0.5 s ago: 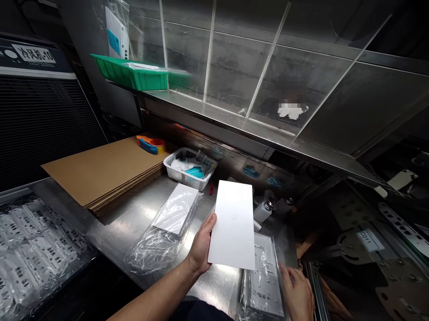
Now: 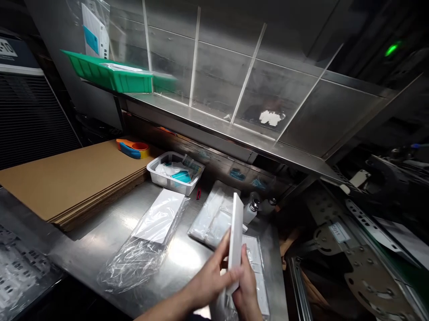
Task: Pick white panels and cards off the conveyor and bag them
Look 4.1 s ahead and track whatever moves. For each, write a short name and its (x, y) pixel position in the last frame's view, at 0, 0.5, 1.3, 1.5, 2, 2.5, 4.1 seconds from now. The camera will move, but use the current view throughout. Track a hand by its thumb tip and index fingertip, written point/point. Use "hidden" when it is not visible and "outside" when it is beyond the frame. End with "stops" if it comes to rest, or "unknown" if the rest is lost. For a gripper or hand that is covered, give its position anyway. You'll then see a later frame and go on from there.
white plastic panel: (235, 243) (245, 243) (226, 251) (223, 252) (219, 258) (222, 262) (202, 220)
left hand: (240, 267)/(233, 229) (248, 279)/(244, 242) (206, 234)/(208, 230) (211, 236)/(210, 224) (224, 254)/(217, 223) (229, 274)/(218, 223) (189, 204)/(204, 210)
right hand: (246, 249)/(231, 243) (256, 252)/(238, 248) (224, 269)/(225, 259) (221, 270)/(223, 262) (216, 277)/(217, 269) (239, 233)/(236, 243) unknown

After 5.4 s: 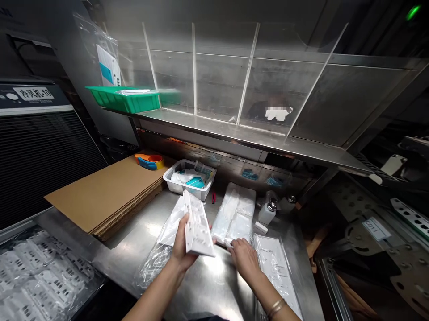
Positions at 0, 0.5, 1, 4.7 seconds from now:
white plastic panel: (197, 226) (206, 265) hidden (282, 271)
clear plastic bag: (235, 215) (235, 220) (235, 223) (281, 295)
left hand: (191, 217)/(203, 214) (208, 258)/(214, 259) unknown
right hand: (231, 250)/(227, 250) (232, 236)/(237, 242) (251, 211)/(249, 216) unknown

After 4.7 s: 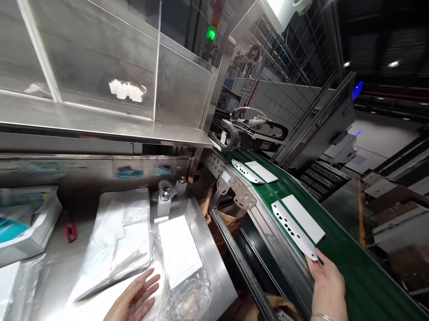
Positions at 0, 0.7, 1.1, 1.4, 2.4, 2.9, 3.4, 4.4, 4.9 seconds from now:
white plastic panel: (295, 231) (126, 309) (103, 309) (108, 299) (104, 296) (119, 289) (137, 265) (111, 301) (118, 315)
right hand: (317, 248)/(321, 247) (140, 224)/(137, 224) (151, 235)/(145, 237) (136, 264)/(134, 264) (184, 236)/(189, 226) (152, 260)/(145, 258) (148, 266)/(131, 274) (120, 305)/(120, 309) (162, 230)/(165, 235)

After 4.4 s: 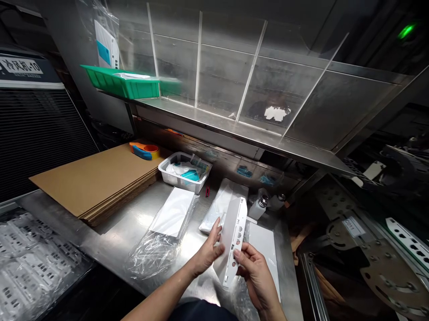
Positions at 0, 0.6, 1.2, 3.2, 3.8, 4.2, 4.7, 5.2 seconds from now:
white plastic panel: (231, 241) (231, 253) (231, 254) (210, 213) (187, 246) (197, 254) (211, 243) (205, 228)
clear plastic bag: hidden hidden hidden (228, 209) (228, 209) (227, 212) (224, 216) (229, 217)
left hand: (225, 242)/(219, 219) (234, 266)/(221, 221) (235, 265)/(220, 220) (193, 199)/(214, 206) (180, 235)/(195, 237) (196, 243)/(200, 251) (208, 239)/(214, 237) (198, 220)/(215, 219)
right hand: (238, 248)/(234, 251) (270, 224)/(268, 230) (243, 235)/(241, 236) (230, 247)/(234, 262) (222, 233)/(221, 230) (220, 234)/(224, 237) (235, 208)/(232, 215) (237, 214)/(237, 217)

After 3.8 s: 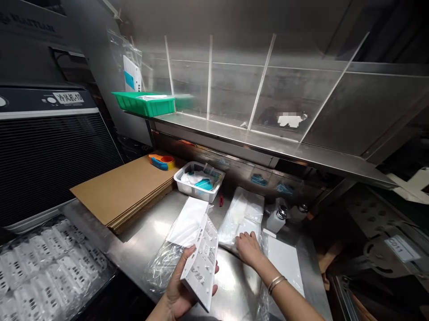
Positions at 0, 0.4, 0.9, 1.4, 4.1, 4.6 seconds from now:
white plastic panel: (202, 261) (212, 270) (226, 259) (219, 243) (190, 224) (190, 224)
clear plastic bag: (242, 219) (242, 225) (239, 229) (244, 231) (180, 246) (180, 246)
left hand: (195, 249)/(210, 251) (211, 259)/(216, 267) (224, 255)/(229, 252) (213, 234)/(230, 233) unknown
right hand: (237, 247)/(236, 244) (236, 248)/(240, 251) (250, 220)/(248, 228) (253, 227)/(253, 230) unknown

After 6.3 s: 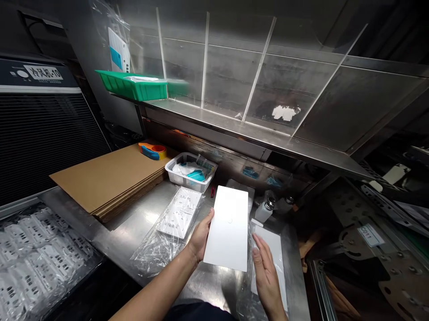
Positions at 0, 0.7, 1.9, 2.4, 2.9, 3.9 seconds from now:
white plastic panel: (228, 228) (228, 231) (225, 238) (240, 224) (246, 240) (236, 240)
left hand: (216, 209)/(233, 217) (217, 212)/(234, 218) (207, 212)/(233, 220) (248, 258)/(238, 218) (248, 255)/(242, 227) (213, 227)/(216, 223)
right hand: (257, 247)/(254, 234) (265, 229)/(266, 222) (258, 233)/(257, 230) (246, 240)/(233, 245) (256, 249)/(236, 235) (234, 257)/(233, 248)

